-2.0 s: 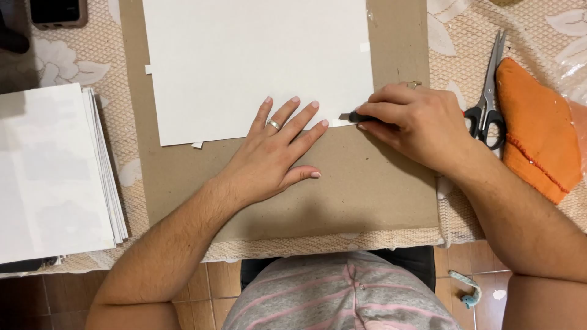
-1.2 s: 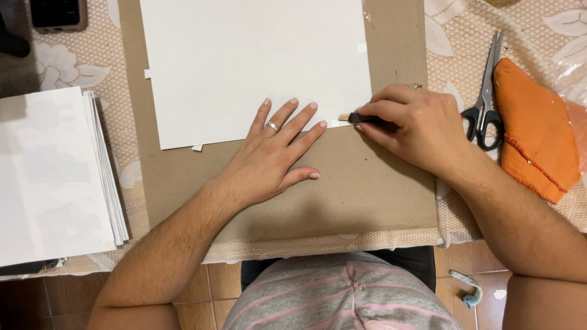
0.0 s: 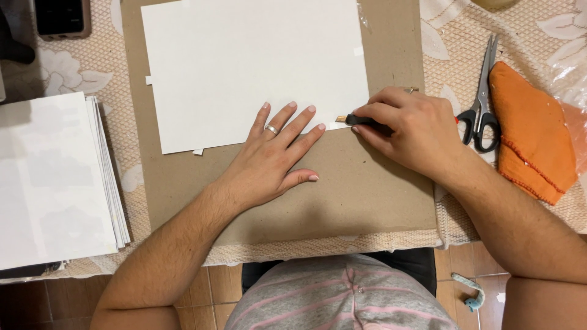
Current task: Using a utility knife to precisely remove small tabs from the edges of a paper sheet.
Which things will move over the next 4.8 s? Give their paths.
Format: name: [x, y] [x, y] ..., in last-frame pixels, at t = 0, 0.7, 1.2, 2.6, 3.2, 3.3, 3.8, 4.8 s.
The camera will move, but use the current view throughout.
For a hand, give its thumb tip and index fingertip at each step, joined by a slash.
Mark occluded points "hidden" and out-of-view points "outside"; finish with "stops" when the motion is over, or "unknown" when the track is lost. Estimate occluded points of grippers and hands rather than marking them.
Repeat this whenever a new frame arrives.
black utility knife with red end: [364, 121] [374, 116] [332, 59] stops
left hand: [319, 179]/[325, 128] [319, 177]/[323, 128] [323, 127]/[329, 117] [309, 129]/[328, 123] [296, 128]/[322, 125] [298, 125]/[321, 125] [328, 121]/[323, 125] [331, 134]/[325, 130]
right hand: [361, 124]/[357, 116] [361, 121]/[362, 110] [324, 86]/[335, 57] [313, 87]/[329, 60] [317, 82]/[330, 60] [316, 83]/[329, 59] [315, 86]/[329, 60] [313, 89]/[330, 57]

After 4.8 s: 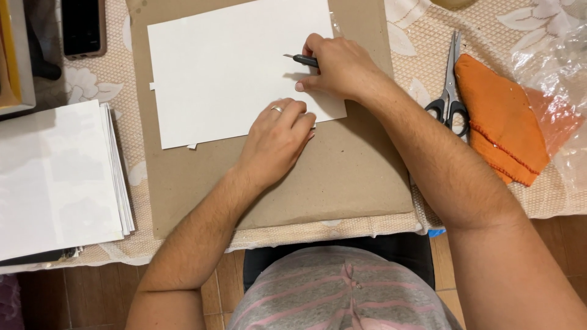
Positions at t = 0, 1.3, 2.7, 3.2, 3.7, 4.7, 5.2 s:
black utility knife with red end: [308, 60] [358, 53] [336, 136] [333, 136] stops
stiff glossy white sheet: [246, 70] [288, 124] [285, 71] stops
left hand: [310, 126]/[304, 123] [256, 200]/[264, 201] [286, 158]/[295, 131] stops
right hand: [296, 89]/[310, 61] [340, 75]/[353, 67] [318, 144]/[312, 138] stops

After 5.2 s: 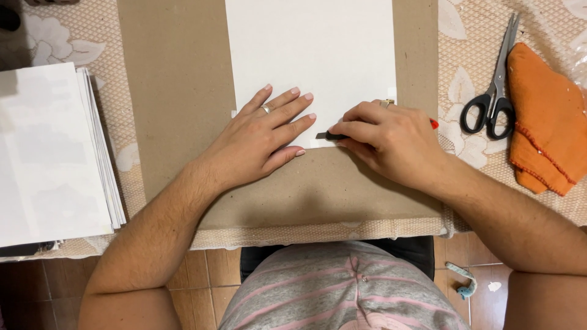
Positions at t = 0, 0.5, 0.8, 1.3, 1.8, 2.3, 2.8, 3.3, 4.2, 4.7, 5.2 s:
black utility knife with red end: [360, 132] [360, 133] [358, 135] [360, 133] [358, 133] [359, 133] [357, 134] [357, 132] [362, 118] [364, 97] [354, 88]
left hand: [301, 150]/[314, 117] [302, 151]/[314, 117] [302, 151]/[314, 117] [300, 150]/[314, 118] [301, 150]/[314, 117] [302, 149]/[314, 118] [301, 150]/[313, 116] [301, 150]/[313, 116] [303, 147]/[311, 124] [306, 136]/[309, 142] [288, 146]/[301, 149]
right hand: [338, 138]/[331, 130] [340, 139]/[333, 130] [341, 139]/[334, 129] [339, 140]/[332, 130] [336, 140]/[332, 132] [337, 138]/[330, 128] [334, 139]/[327, 131] [332, 139]/[326, 130] [346, 122]/[337, 99] [332, 119]/[328, 97] [313, 123]/[323, 88]

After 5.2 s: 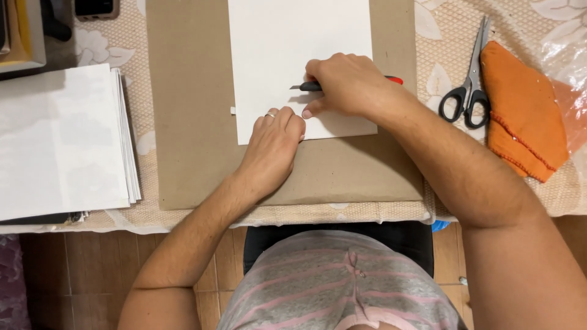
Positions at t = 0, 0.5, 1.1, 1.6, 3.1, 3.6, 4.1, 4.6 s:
black utility knife with red end: [341, 84] [334, 87] [344, 48] [386, 83] [345, 147] [259, 74] [264, 76] [265, 72]
stiff glossy white sheet: [302, 48] [302, 48] [298, 55] [283, 53] [303, 64] [306, 71] [309, 67] [311, 63]
left hand: [283, 136]/[295, 138] [292, 145]/[295, 131] [271, 143]/[275, 157] [240, 140]/[239, 149] [229, 82]/[240, 79] [232, 87]/[244, 76] [238, 90]/[246, 79] [245, 118]/[244, 112]
right hand: [305, 115]/[315, 86] [303, 117]/[316, 85] [322, 75]/[331, 63] [356, 101]/[371, 107] [319, 138]/[312, 132] [265, 65]/[229, 66] [265, 59]/[233, 63] [259, 44]/[239, 55]

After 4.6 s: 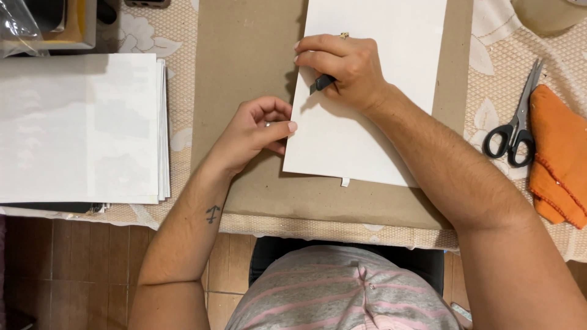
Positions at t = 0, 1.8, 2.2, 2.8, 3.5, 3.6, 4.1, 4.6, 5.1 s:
black utility knife with red end: [324, 82] [519, 52] [515, 104] [511, 159] [401, 194] [398, 198] [496, 228] outside hidden
stiff glossy white sheet: [366, 79] [436, 92] [516, 112] [419, 109] [427, 109] [425, 109] [473, 98] outside hidden
One Piece printed sheet: hidden [356, 84] [310, 81] [290, 81] [288, 70] [287, 69] [339, 108] [586, 103] [336, 46]
left hand: [296, 126]/[294, 120] [263, 90]/[296, 92] [238, 105]/[237, 81] [288, 163]/[283, 121] [307, 151]/[310, 141] [305, 149]/[307, 140] [234, 113]/[245, 82] [368, 84]/[377, 102] [290, 50]/[283, 36]
right hand: [322, 54]/[301, 62] [479, 49]/[451, 30] outside [506, 155]/[487, 141] [348, 207]/[348, 169] [347, 203]/[349, 166] [424, 194]/[431, 170] outside outside

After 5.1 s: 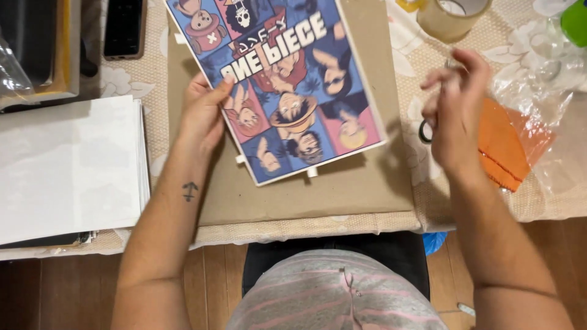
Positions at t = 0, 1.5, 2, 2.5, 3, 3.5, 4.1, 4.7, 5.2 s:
stiff glossy white sheet: hidden hidden hidden hidden hidden hidden [339, 112] [342, 112] [334, 125]
One Piece printed sheet: [277, 72] [270, 112] [273, 111] [277, 119] [288, 78] [276, 79] [277, 91] [278, 88] [272, 108]
left hand: [238, 79]/[230, 69] [223, 89]/[215, 84] [226, 81]/[219, 79] [233, 86]/[229, 82] [241, 106]/[234, 92] [232, 119]/[220, 103] [233, 130]/[221, 114] [235, 131]/[228, 113] [221, 114]/[222, 98]
right hand: [453, 83]/[452, 57] [321, 65]/[315, 71] [324, 62]/[325, 69] [329, 67]/[329, 73] [341, 98]/[336, 91] [328, 113]/[322, 97] [326, 129]/[337, 114] [327, 127]/[343, 113] [319, 83]/[317, 73]

